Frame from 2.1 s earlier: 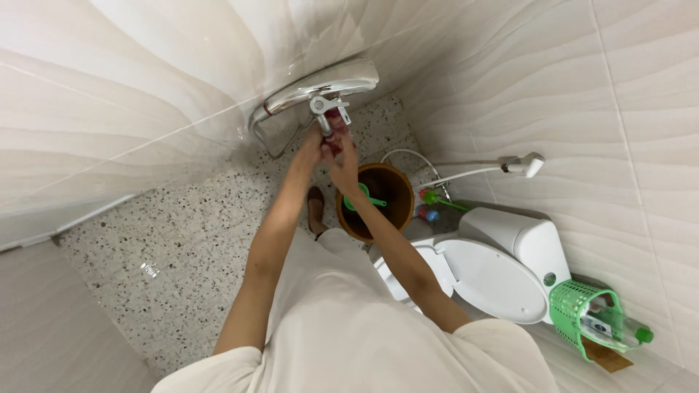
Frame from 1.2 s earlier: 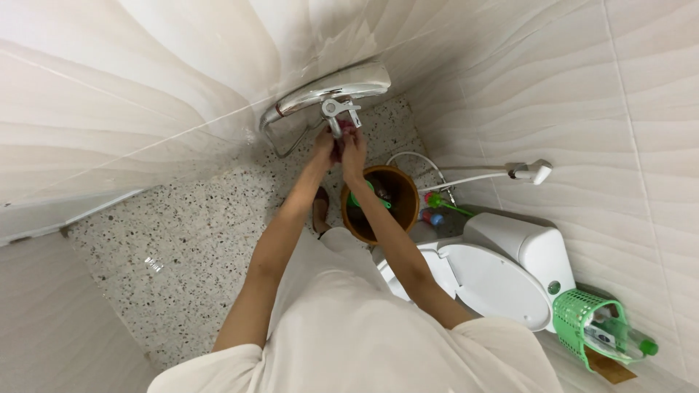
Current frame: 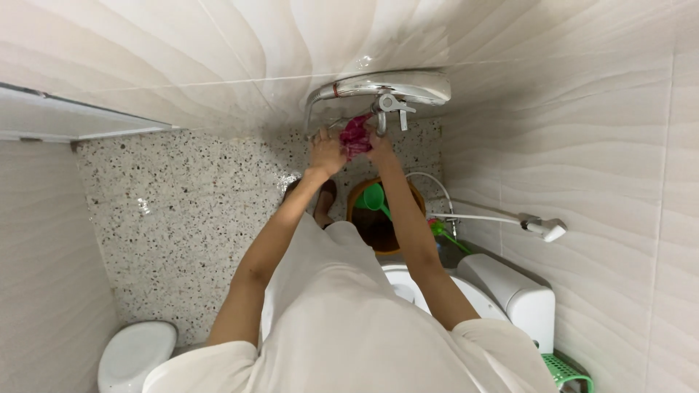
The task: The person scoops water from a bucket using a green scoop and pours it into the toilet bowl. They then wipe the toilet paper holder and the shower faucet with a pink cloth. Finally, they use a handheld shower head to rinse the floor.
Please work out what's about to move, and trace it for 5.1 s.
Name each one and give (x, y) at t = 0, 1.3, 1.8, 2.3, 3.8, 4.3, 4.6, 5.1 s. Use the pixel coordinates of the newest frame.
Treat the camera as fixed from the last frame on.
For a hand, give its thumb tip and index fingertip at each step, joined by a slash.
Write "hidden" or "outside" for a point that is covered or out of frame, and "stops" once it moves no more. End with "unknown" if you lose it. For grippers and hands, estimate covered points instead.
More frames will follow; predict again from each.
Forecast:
pink cloth: (355, 136) (370, 124) (378, 125) (380, 121) (367, 126) (241, 150) (91, 150) outside
white door with frosted glass panels: (55, 115) (55, 115) (0, 85) outside outside outside outside outside
right hand: (371, 121)/(360, 120) (385, 107)/(378, 104) (402, 101)/(398, 103) (404, 96)/(402, 95) (384, 105)/(379, 104) (236, 115)/(242, 108) (97, 119)/(101, 108) outside

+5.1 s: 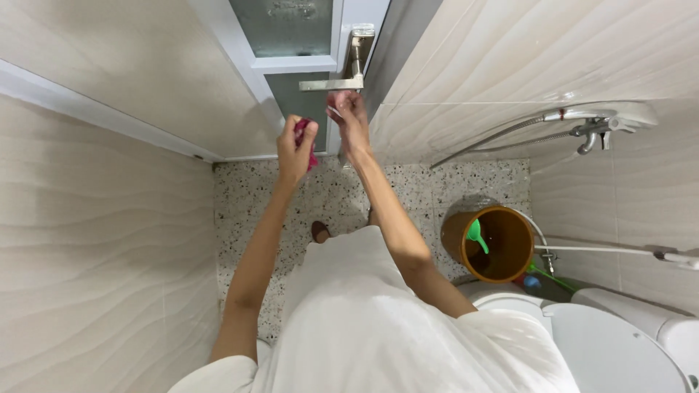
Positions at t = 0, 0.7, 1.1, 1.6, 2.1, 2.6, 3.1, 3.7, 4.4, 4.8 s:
pink cloth: (306, 140) (299, 116) (308, 163) (369, 244) (358, 216) (373, 198) (498, 189) (527, 167) (542, 165) (576, 156)
white door with frosted glass panels: (246, 68) (250, 72) (259, 111) (305, 195) (246, 289) (458, 203) stops
left hand: (315, 125)/(310, 132) (317, 112)/(290, 107) (315, 160)/(307, 155) (369, 213)/(365, 207) (368, 217)/(356, 208) (382, 210)/(375, 204) (521, 196)/(516, 180) (533, 154)/(529, 161) (545, 158)/(534, 157) (546, 163)/(537, 155)
right hand: (337, 101)/(339, 93) (333, 93)/(336, 92) (326, 135)/(326, 131) (357, 215)/(371, 172) (324, 280)/(309, 239) (367, 235)/(362, 222) (495, 185)/(478, 180) (540, 160)/(531, 154) (552, 154)/(538, 156) (554, 155)/(543, 158)

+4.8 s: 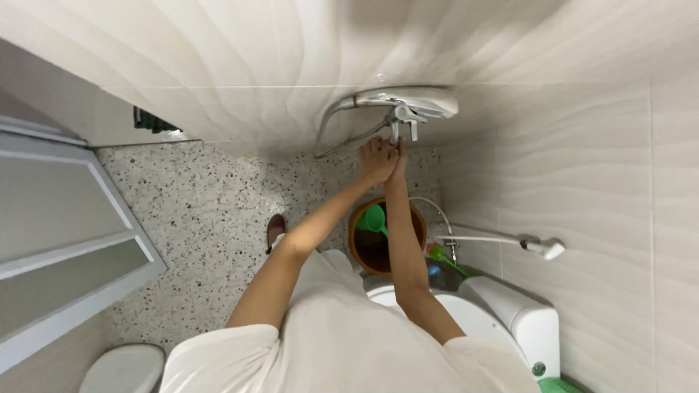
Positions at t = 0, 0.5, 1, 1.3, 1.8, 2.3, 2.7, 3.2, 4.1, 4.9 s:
pink cloth: (413, 140) (441, 122) (419, 87) (424, 95) (430, 122) (431, 120) (413, 141) (384, 131) (441, 113) (411, 121)
left hand: (393, 148)/(387, 139) (400, 135)/(405, 131) (383, 112)/(390, 90) (388, 97)/(401, 80) (388, 96)/(402, 83) (421, 106)/(429, 96) (433, 104)/(433, 100) (372, 130)/(369, 134) (399, 108)/(405, 117) (398, 101)/(407, 105)
right hand: (401, 139)/(388, 143) (450, 111)/(444, 111) (420, 76)/(435, 71) (441, 74)/(449, 74) (460, 93)/(459, 99) (448, 109)/(454, 106) (429, 122)/(433, 125) (404, 124)/(393, 117) (443, 108)/(455, 103) (429, 112)/(427, 106)

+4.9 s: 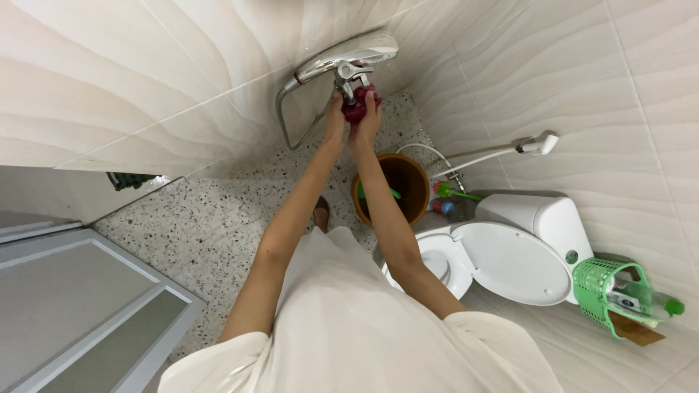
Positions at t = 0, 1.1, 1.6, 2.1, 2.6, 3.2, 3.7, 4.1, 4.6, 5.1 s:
pink cloth: (358, 106) (337, 111) (355, 119) (352, 114) (395, 84) (357, 117) (363, 119) (359, 134) (354, 134) (360, 144)
left hand: (337, 92)/(348, 90) (342, 116)/(333, 105) (343, 100)/(354, 101) (356, 120)/(349, 103) (328, 110)/(321, 93) (339, 118)/(343, 112) (350, 113)/(353, 118) (356, 114)/(357, 123) (342, 109)/(336, 120) (356, 110)/(357, 120)
right hand: (370, 92)/(367, 86) (350, 96)/(346, 90) (356, 107)/(353, 103) (355, 102)/(340, 104) (388, 75)/(398, 64) (362, 107)/(364, 105) (359, 109)/(358, 112) (366, 111)/(362, 122) (349, 128)/(354, 127) (359, 126)/(353, 134)

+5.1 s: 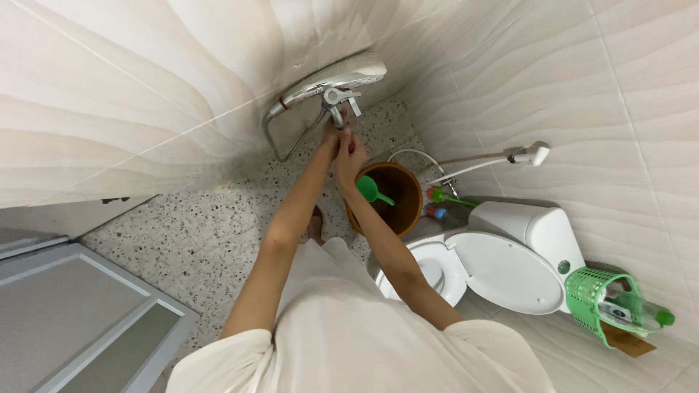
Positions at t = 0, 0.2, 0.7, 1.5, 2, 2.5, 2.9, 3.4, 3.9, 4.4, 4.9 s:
pink cloth: (351, 144) (352, 136) (345, 147) (347, 130) (323, 126) (330, 120) (328, 134) (336, 128) (345, 136) (323, 139) (318, 138)
left hand: (346, 110)/(348, 119) (348, 118)/(349, 124) (347, 120)/(342, 120) (343, 129)/(338, 121) (325, 127)/(314, 115) (336, 123)/(326, 105) (332, 133)/(321, 121) (331, 113)/(342, 126) (343, 118)/(344, 123) (325, 131)/(321, 126) (305, 139)/(276, 132)
right hand: (350, 127)/(343, 134) (358, 116)/(350, 126) (361, 119)/(351, 125) (351, 130)/(352, 122) (325, 115)/(331, 110) (329, 117)/(333, 119) (346, 111)/(343, 115) (339, 124)/(340, 119) (344, 142)/(349, 131) (324, 152)/(325, 135) (352, 134)/(358, 127)

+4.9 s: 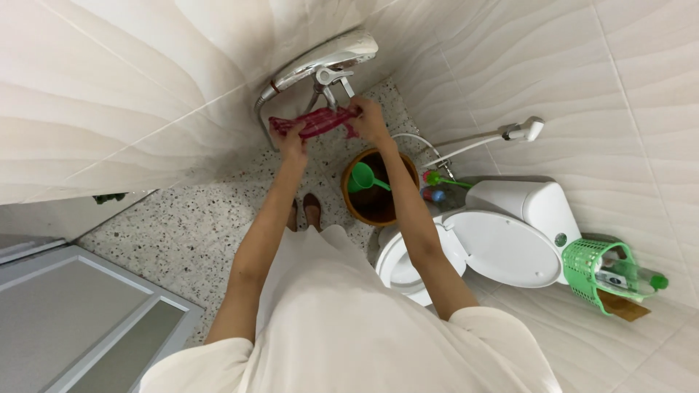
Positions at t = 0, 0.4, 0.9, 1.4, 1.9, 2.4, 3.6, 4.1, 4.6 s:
pink cloth: (317, 122) (334, 127) (322, 118) (326, 120) (316, 102) (339, 89) (308, 94) (303, 101) (328, 108)
left hand: (304, 124)/(273, 118) (308, 118)/(284, 113) (304, 112)/(284, 100) (318, 106)/(325, 103) (340, 86)/(343, 90) (345, 72)/(345, 75) (311, 83)/(315, 79) (314, 81)/(325, 83) (323, 79)/(323, 83)
right hand: (352, 116)/(357, 108) (367, 112)/(366, 98) (344, 114)/(343, 104) (329, 99)/(331, 95) (338, 86)/(328, 86) (338, 81)/(331, 80) (326, 68)/(322, 71) (310, 79)/(310, 82) (324, 114)/(322, 115)

